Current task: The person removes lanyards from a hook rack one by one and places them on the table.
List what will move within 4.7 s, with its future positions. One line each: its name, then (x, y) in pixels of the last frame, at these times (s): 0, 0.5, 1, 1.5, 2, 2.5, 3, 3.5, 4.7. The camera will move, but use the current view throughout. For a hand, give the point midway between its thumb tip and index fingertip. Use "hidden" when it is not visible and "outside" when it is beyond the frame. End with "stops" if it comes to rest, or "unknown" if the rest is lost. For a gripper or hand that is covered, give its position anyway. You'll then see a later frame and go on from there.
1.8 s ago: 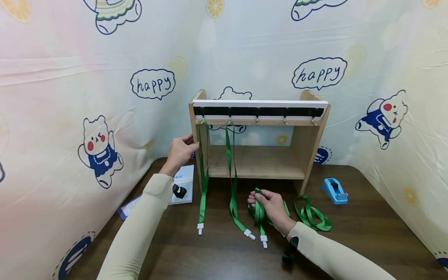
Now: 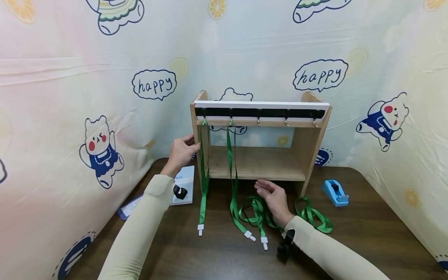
right hand: (251, 186) (262, 168) (265, 155) (265, 141) (256, 133) (240, 132) (231, 130) (223, 129) (217, 128)

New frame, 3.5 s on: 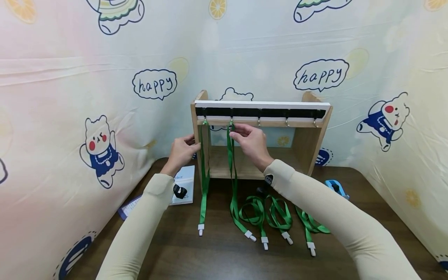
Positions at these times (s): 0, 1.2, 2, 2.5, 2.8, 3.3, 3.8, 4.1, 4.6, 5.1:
green lanyard with white clip: (234, 184) (232, 184) (230, 187) (226, 194) (225, 199) (228, 210) (228, 215) stops
right hand: (224, 129) (218, 128) (217, 138) (215, 153) (214, 165) (215, 187) (216, 194) (214, 202) (215, 199) (218, 193)

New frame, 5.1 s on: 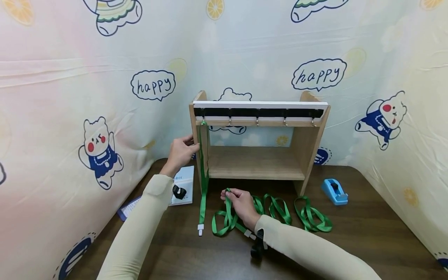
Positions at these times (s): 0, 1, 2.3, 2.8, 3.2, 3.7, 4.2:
right hand: (217, 193) (220, 191) (223, 183) (224, 166) (224, 144) (214, 132) (208, 129)

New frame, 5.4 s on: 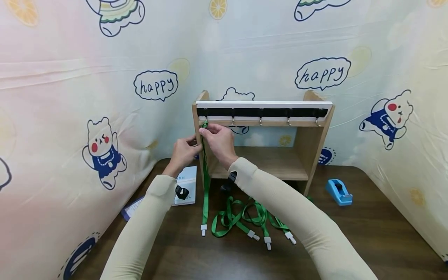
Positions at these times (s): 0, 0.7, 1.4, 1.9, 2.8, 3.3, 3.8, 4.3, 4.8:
green lanyard with white clip: (206, 180) (205, 179) (203, 180) (200, 183) (200, 196) (200, 207) (204, 209) stops
right hand: (193, 128) (194, 128) (192, 130) (186, 142) (186, 176) (191, 189) (198, 186) (196, 187) (193, 189)

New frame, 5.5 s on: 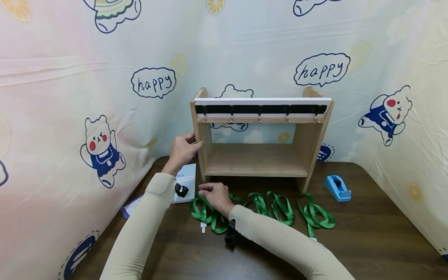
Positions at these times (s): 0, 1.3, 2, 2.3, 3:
right hand: (191, 190) (205, 174) (220, 170) (231, 167) (262, 156)

